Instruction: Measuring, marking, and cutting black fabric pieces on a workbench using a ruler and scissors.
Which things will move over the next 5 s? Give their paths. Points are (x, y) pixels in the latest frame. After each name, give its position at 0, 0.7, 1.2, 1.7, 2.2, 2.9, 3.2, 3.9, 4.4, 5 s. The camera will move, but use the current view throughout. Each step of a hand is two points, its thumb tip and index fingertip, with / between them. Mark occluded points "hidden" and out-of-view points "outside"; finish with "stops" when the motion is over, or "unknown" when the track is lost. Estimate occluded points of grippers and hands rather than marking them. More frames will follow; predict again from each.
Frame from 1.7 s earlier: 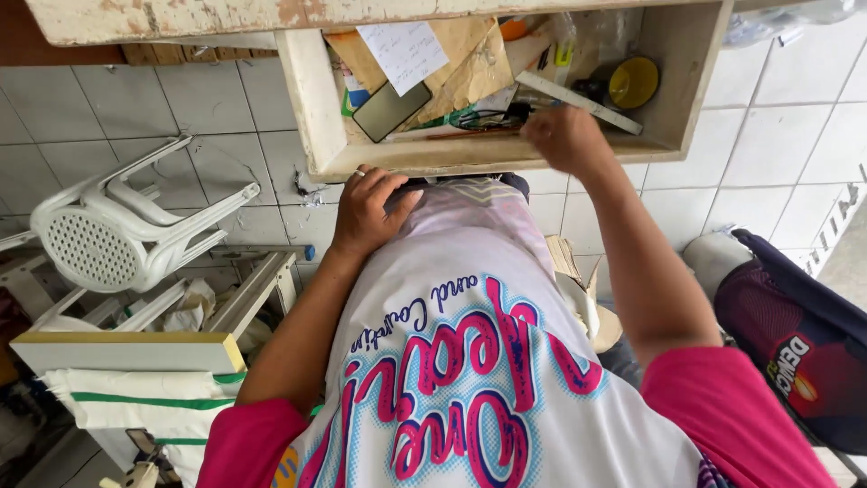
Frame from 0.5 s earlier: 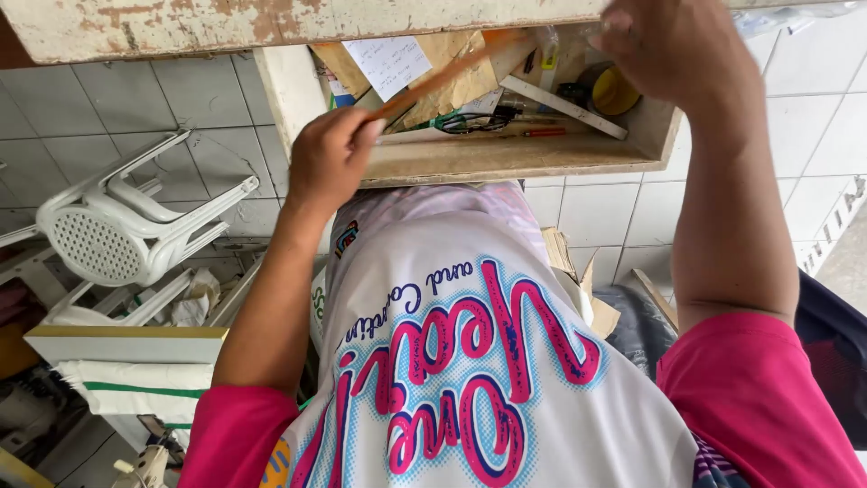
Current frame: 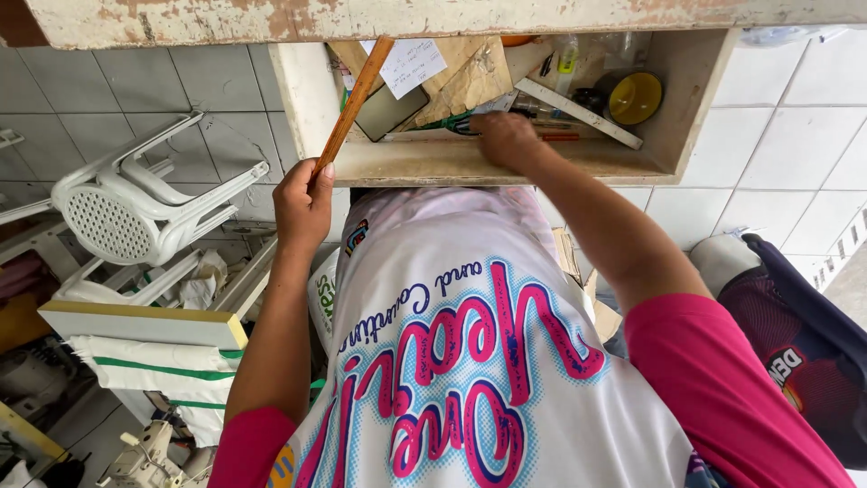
wooden ruler: (349, 111) (370, 110) (382, 113) (398, 117) (399, 118) (362, 49) outside outside outside outside
clear pen with black tip: hidden hidden hidden hidden hidden (565, 143) (517, 58) outside outside outside
left hand: (324, 167)/(329, 168) (344, 166)/(346, 171) (351, 167)/(350, 169) (364, 164)/(364, 168) (368, 174)/(365, 181) (320, 105)/(322, 112) (324, 42)/(315, 42) outside outside outside
right hand: (485, 147)/(473, 133) (488, 75)/(495, 63) (588, 94)/(582, 89) (534, 129)/(536, 132) (539, 132)/(539, 135) (560, 138)/(558, 146) (511, 61)/(509, 41) outside outside outside/(169, 2)

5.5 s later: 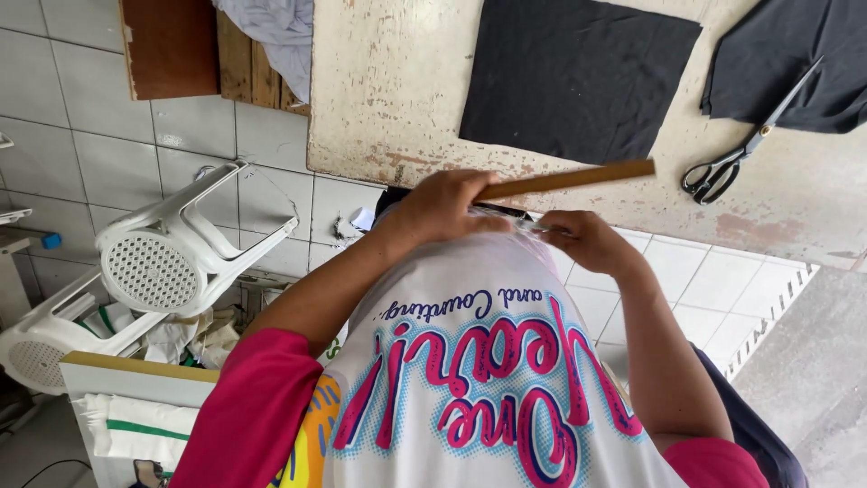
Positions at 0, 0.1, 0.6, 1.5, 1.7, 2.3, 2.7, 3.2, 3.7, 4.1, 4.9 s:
wooden ruler: (549, 182) (520, 168) (475, 157) (476, 121) (485, 124) (415, 74) (493, 66) (618, 54) (569, 81) stops
clear pen with black tip: (545, 230) (559, 213) (622, 135) (583, 99) (591, 90) (548, 77) (640, 91) (614, 123) stops
black-handled tailor's scissors: (757, 137) (757, 137) (757, 137) (757, 137) (757, 137) (757, 137) (757, 137) (746, 137) (616, 232) (456, 185) (457, 190)
left hand: (510, 222)/(496, 188) (496, 192)/(482, 162) (445, 172)/(456, 143) (414, 127)/(420, 103) (422, 132)/(424, 113) (458, 85)/(457, 102) (525, 86)/(521, 104) (604, 37)/(576, 39) (437, 106)/(434, 121) (448, 123)/(442, 142) (460, 120)/(457, 134)
right hand: (545, 233)/(536, 228) (580, 216)/(573, 209) (613, 154)/(615, 148) (573, 125)/(574, 123) (580, 118)/(579, 117) (550, 95)/(545, 100) (633, 127)/(629, 116) (700, 170)/(715, 172) (609, 254)/(601, 265) (451, 223)/(442, 237) (439, 225)/(439, 242)

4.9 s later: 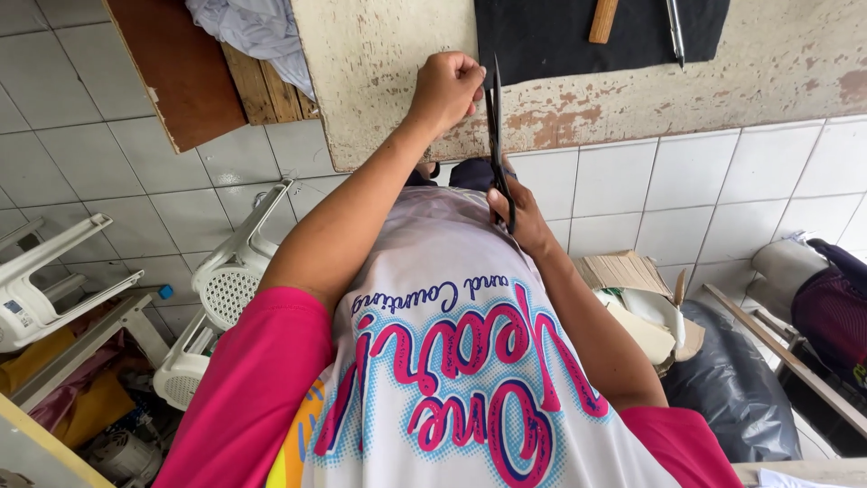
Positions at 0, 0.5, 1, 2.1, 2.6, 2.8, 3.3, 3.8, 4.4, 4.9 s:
wooden ruler: (607, 8) (607, 8) (607, 8) (607, 8) (607, 8) (607, 8) (607, 8) outside outside outside
clear pen with black tip: (675, 22) (675, 22) (675, 22) (675, 22) (675, 22) (675, 22) (675, 22) (675, 22) outside outside
black-handled tailor's scissors: (497, 146) (490, 138) (488, 106) (484, 21) (478, 4) (478, 0) outside outside stops
thin black fabric strip: hidden hidden hidden (474, 69) (471, 61) (470, 61) (488, 96) hidden hidden hidden
left hand: (482, 67)/(483, 84) (477, 70)/(477, 89) (475, 74)/(474, 90) (472, 86)/(464, 101) (466, 86)/(459, 102) (463, 87)/(458, 103) (529, 161)/(531, 171) (645, 42)/(627, 56) outside outside
right hand: (488, 190)/(493, 208) (475, 179)/(493, 200) (474, 150)/(493, 177) (469, 68)/(491, 107) (461, 49)/(488, 89) (459, 45)/(489, 82) (691, 25)/(752, 52) (745, 28)/(759, 19) (683, 29)/(684, 15) (653, 11)/(658, 23)

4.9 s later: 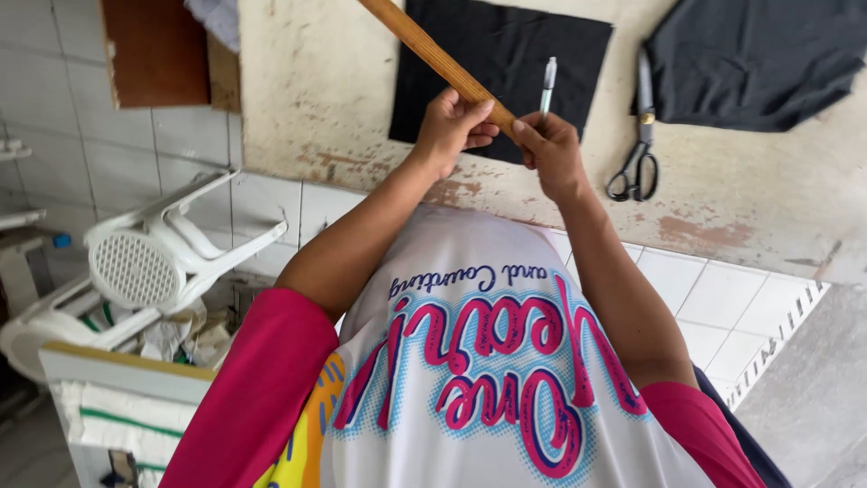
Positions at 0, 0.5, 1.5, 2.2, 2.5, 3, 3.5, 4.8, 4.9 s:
wooden ruler: (436, 57) (412, 113) (409, 103) stops
clear pen with black tip: (546, 98) (506, 93) (552, 79) (543, 142) (544, 141) (543, 143) (537, 143) (585, 127) (586, 122)
left hand: (491, 102)/(486, 103) (453, 194)/(452, 179) (488, 188)/(486, 133) (487, 182)/(484, 124) (488, 180)/(483, 122) (492, 180)/(486, 122) (496, 177)/(496, 121) (454, 116)/(455, 93) (445, 110)/(446, 93)
right hand: (515, 124)/(518, 134) (493, 125)/(502, 127) (535, 95)/(526, 109) (521, 127)/(522, 122) (525, 127)/(525, 128) (527, 133)/(523, 133) (521, 131)/(520, 131) (559, 110)/(559, 111) (563, 101)/(565, 102)

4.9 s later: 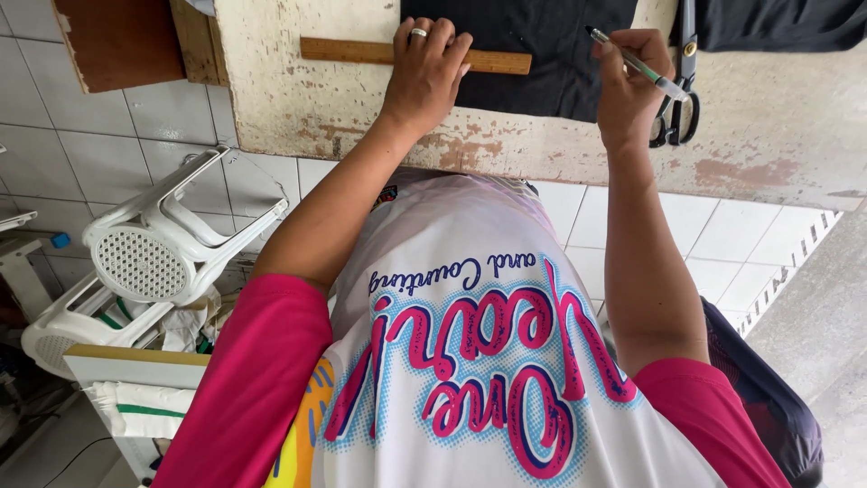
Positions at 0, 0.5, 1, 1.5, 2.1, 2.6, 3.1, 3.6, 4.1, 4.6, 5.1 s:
wooden ruler: (416, 56) (417, 64) outside outside outside outside outside outside outside (535, 43) (530, 48)
clear pen with black tip: (637, 64) outside outside outside outside outside outside outside (630, 96) (621, 105) outside
left hand: (463, 62)/(466, 42) (455, 63)/(462, 59) outside (520, 43)/outside (542, 31)/outside (537, 38)/outside (537, 8)/outside outside unknown
right hand: (607, 39)/(609, 41) outside outside outside outside outside outside outside (610, 70)/(610, 62) (599, 79)/(598, 74) outside

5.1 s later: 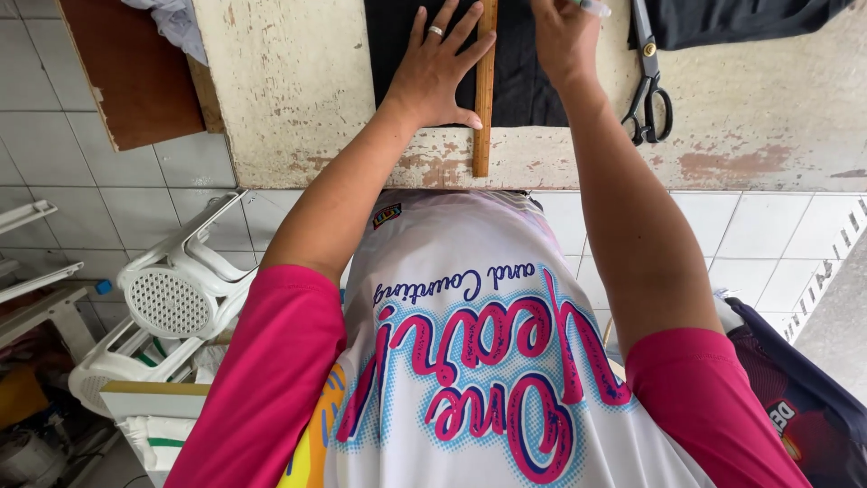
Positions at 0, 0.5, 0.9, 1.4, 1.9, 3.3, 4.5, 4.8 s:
wooden ruler: (485, 68) (487, 67) (488, 62) (488, 62) (488, 62) (488, 62) (594, 159) (623, 231)
clear pen with black tip: (585, 4) outside outside (538, 125) outside hidden (679, 271) (698, 325)
left hand: (478, 127)/(498, 33) (482, 127)/(497, 26) (484, 126)/(498, 24) (487, 130)/(497, 25) (482, 130)/(496, 26) (483, 125)/(494, 20) (523, 183)/(517, 182) (545, 170)/(547, 170)
right hand: outside/(558, 10) outside/(557, 7) outside/(536, 9) (515, 118)/(511, 116) outside unknown

